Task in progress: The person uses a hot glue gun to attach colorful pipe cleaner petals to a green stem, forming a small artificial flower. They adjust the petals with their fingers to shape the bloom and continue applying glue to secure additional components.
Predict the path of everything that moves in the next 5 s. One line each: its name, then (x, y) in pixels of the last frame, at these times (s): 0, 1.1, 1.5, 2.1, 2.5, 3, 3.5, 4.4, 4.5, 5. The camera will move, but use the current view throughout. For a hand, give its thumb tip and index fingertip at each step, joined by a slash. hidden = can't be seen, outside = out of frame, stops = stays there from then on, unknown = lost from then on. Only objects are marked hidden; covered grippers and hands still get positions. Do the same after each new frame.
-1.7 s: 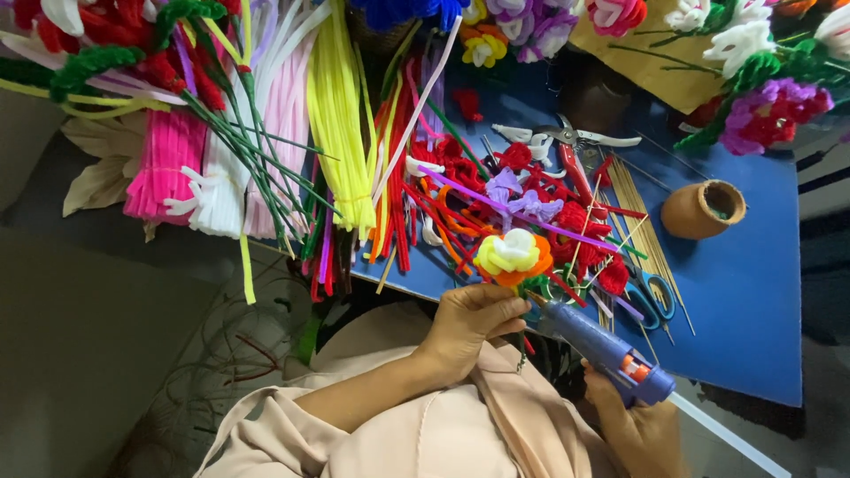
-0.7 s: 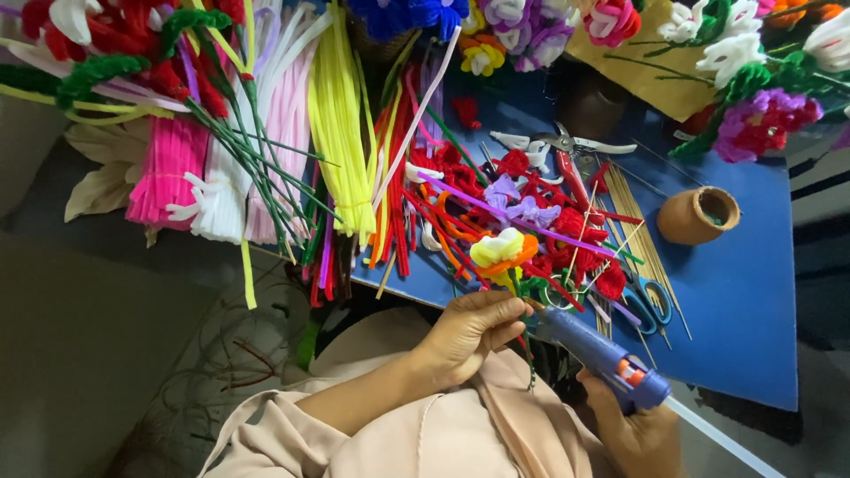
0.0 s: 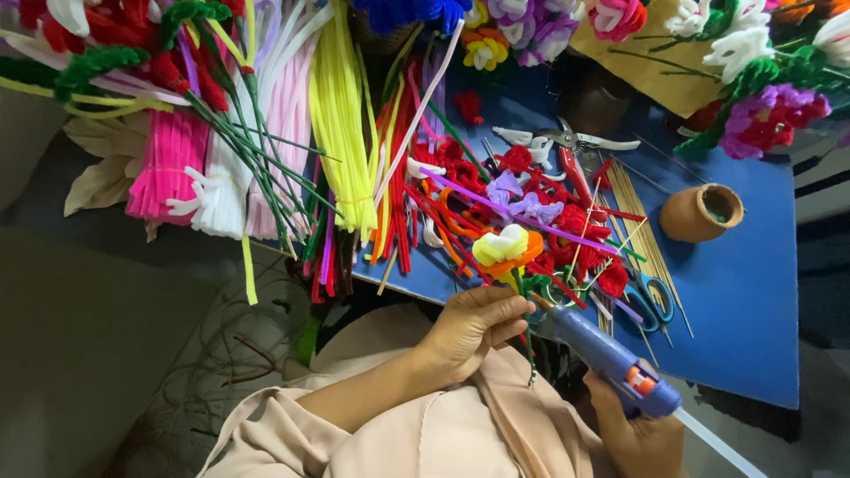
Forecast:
right hand: (590, 384)/(606, 372) (581, 381)/(598, 374) (583, 385)/(598, 366) (578, 381)/(594, 355) (576, 382)/(592, 372) (584, 377)/(593, 370) (589, 375)/(603, 370) (586, 378)/(610, 353) (587, 378)/(608, 357) (590, 383)/(607, 378)

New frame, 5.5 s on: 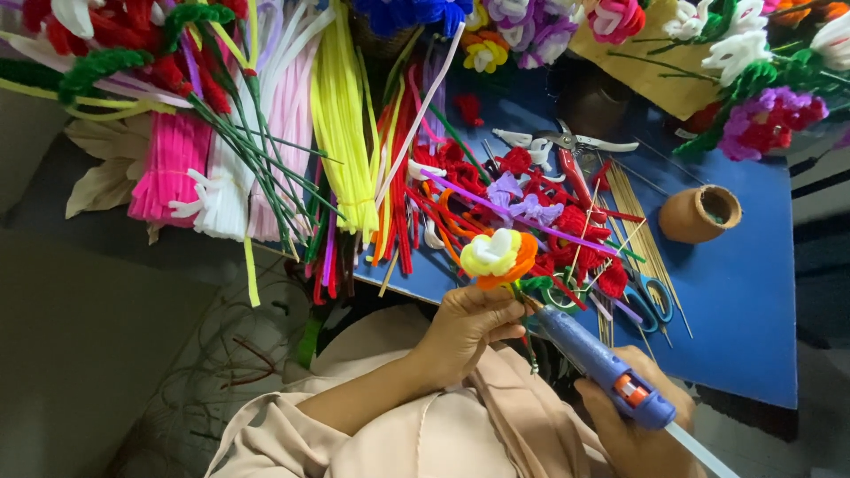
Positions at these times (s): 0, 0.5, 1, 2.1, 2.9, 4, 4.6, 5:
yellow, white and orange pipe cleaner flower: (498, 259) (502, 260) (500, 256) (489, 252) (489, 250) (490, 250) (487, 248) (478, 235)
blue hot glue gun: (614, 374) (612, 372) (609, 374) (604, 360) (608, 359) (608, 362) (617, 359) (791, 286)
left hand: (519, 309)/(524, 300) (519, 311)/(523, 295) (515, 306)/(519, 290) (510, 296)/(518, 294) (510, 294)/(518, 292) (513, 296)/(520, 294) (509, 293)/(509, 289) (500, 282)/(501, 275)
right hand: (580, 384)/(599, 360) (581, 379)/(604, 365) (581, 381)/(602, 371) (579, 372)/(595, 357) (582, 371)/(594, 357) (583, 372)/(596, 357) (590, 375)/(598, 367) (785, 290)/(745, 297)

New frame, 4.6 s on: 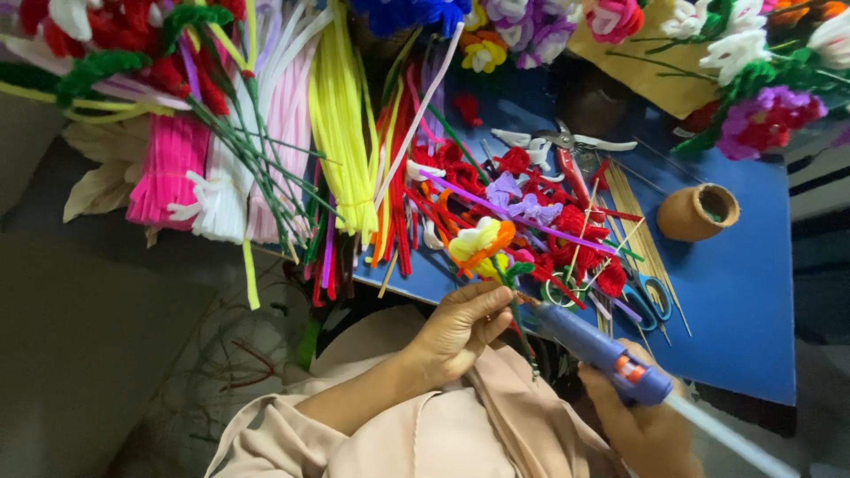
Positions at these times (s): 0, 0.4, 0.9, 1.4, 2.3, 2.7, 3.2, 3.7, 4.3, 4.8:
yellow, white and orange pipe cleaner flower: (483, 248) (475, 236) (511, 225) (534, 239) (539, 238) (529, 241) (554, 249) (562, 269) (576, 250) (568, 273)
blue hot glue gun: (614, 358) (785, 284) (739, 201) (730, 199) (733, 203) (740, 203) stops
left hand: (506, 293)/(506, 289) (497, 282)/(498, 275) (531, 277)/(532, 267) (546, 298)/(551, 285) (547, 297)/(556, 289) (554, 294)/(547, 300) (542, 292)/(550, 292) (557, 300)/(574, 312) (564, 295)/(586, 304) (562, 309)/(557, 302)
right hand: (588, 375)/(595, 367) (781, 288)/(741, 296) (736, 190)/(743, 219) (731, 187)/(727, 234) (769, 199)/(739, 235) (586, 327)/(576, 307) (556, 319)/(538, 321) (547, 330)/(521, 332) (554, 319)/(534, 336) (550, 325)/(514, 323)

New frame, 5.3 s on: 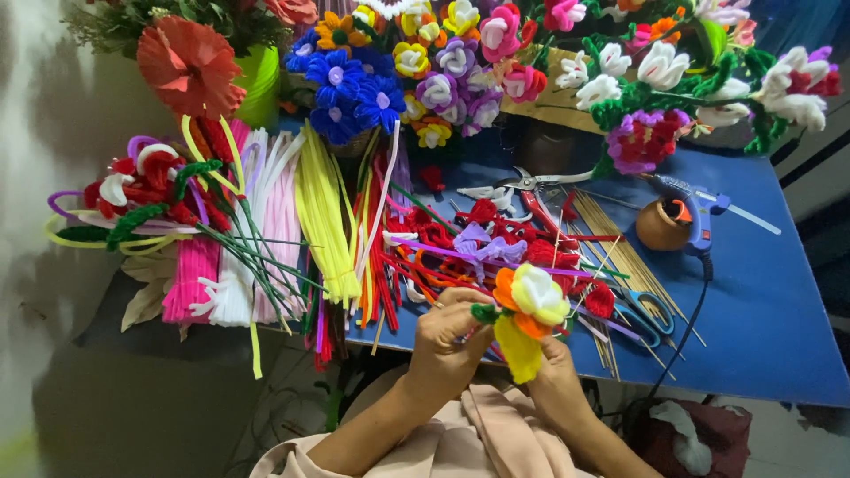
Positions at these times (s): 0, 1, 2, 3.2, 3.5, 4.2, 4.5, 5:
yellow, white and orange pipe cleaner flower: (527, 305) (502, 298) (513, 324) (521, 335) (521, 333) (513, 333) (495, 320) (502, 315)
left hand: (499, 324)/(500, 327) (484, 320)/(491, 327) (493, 340)/(505, 341) (510, 364)/(514, 354) (513, 368)/(516, 358) (501, 363)/(508, 355) (492, 346)/(509, 332) (502, 346)/(515, 353)
right hand: (511, 338)/(501, 344) (524, 341)/(506, 342) (586, 371)/(578, 346) (514, 361)/(530, 350) (518, 352)/(529, 347) (542, 379)/(557, 334) (573, 364)/(570, 344) (528, 345)/(538, 322)

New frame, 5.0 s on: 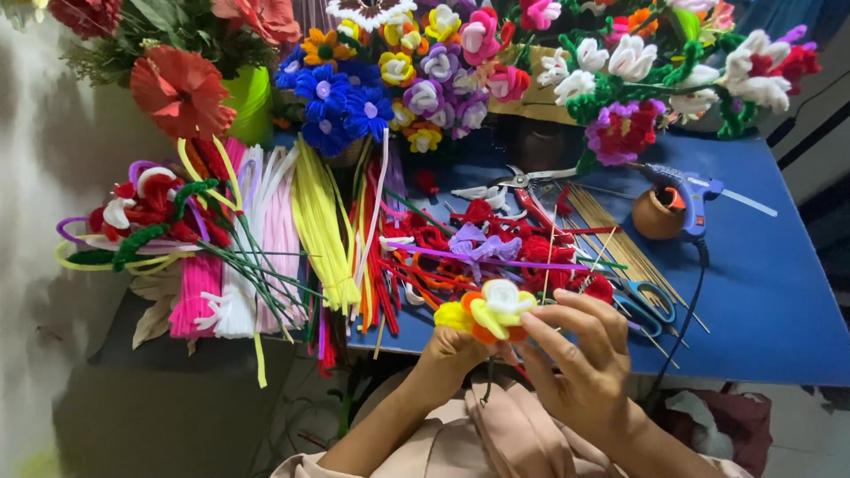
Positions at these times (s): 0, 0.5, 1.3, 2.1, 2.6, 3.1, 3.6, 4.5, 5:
yellow, white and orange pipe cleaner flower: (493, 313) (498, 318) (499, 338) (488, 314) (486, 296) (491, 279) (491, 282) (468, 271) (424, 245)
left hand: (496, 344)/(510, 350) (500, 351)/(513, 356) (483, 347)/(481, 329) (498, 339)/(510, 329) (495, 332)/(504, 318) (482, 326)/(481, 338) (483, 318)/(498, 317) (472, 309)/(477, 292) (441, 285)/(445, 278)
right hand: (518, 342)/(525, 318) (513, 349)/(516, 345) (517, 363)/(511, 346) (487, 381)/(475, 381) (487, 378)/(476, 383) (489, 374)/(472, 379) (487, 374)/(468, 380) (483, 360)/(468, 356) (495, 350)/(486, 355)

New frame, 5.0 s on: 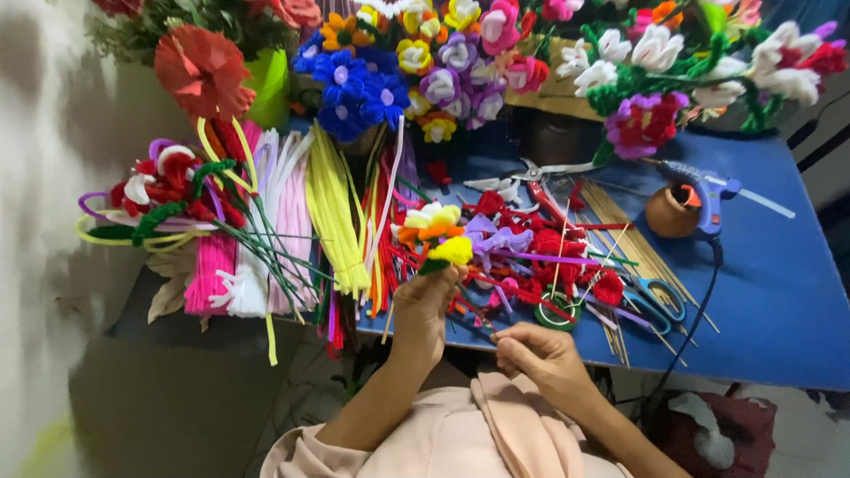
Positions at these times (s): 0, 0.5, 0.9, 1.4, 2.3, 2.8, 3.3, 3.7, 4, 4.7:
yellow, white and orange pipe cleaner flower: (436, 234) (431, 234) (437, 251) (473, 274) (495, 265) (485, 266) (494, 269) (496, 267) (493, 266) (488, 275)
blue hot glue gun: (707, 190) (707, 190) (707, 190) (707, 190) (707, 190) (707, 190) (709, 187) (723, 186) (815, 245) (591, 304)
left hand: (452, 274)/(456, 267) (451, 270)/(456, 265) (465, 284)/(464, 278) (493, 309)/(492, 297) (491, 304)/(508, 302) (491, 301)/(499, 306) (496, 307)/(501, 307) (497, 305)/(504, 305) (498, 305)/(510, 304) (496, 315)/(511, 316)
right hand: (502, 341)/(493, 346) (501, 343)/(493, 347) (506, 332)/(505, 346) (525, 327)/(519, 325) (492, 351)/(490, 370) (491, 349)/(494, 363) (710, 204)/(703, 238) (725, 196)/(704, 230) (792, 245)/(780, 232) (592, 322)/(597, 333)

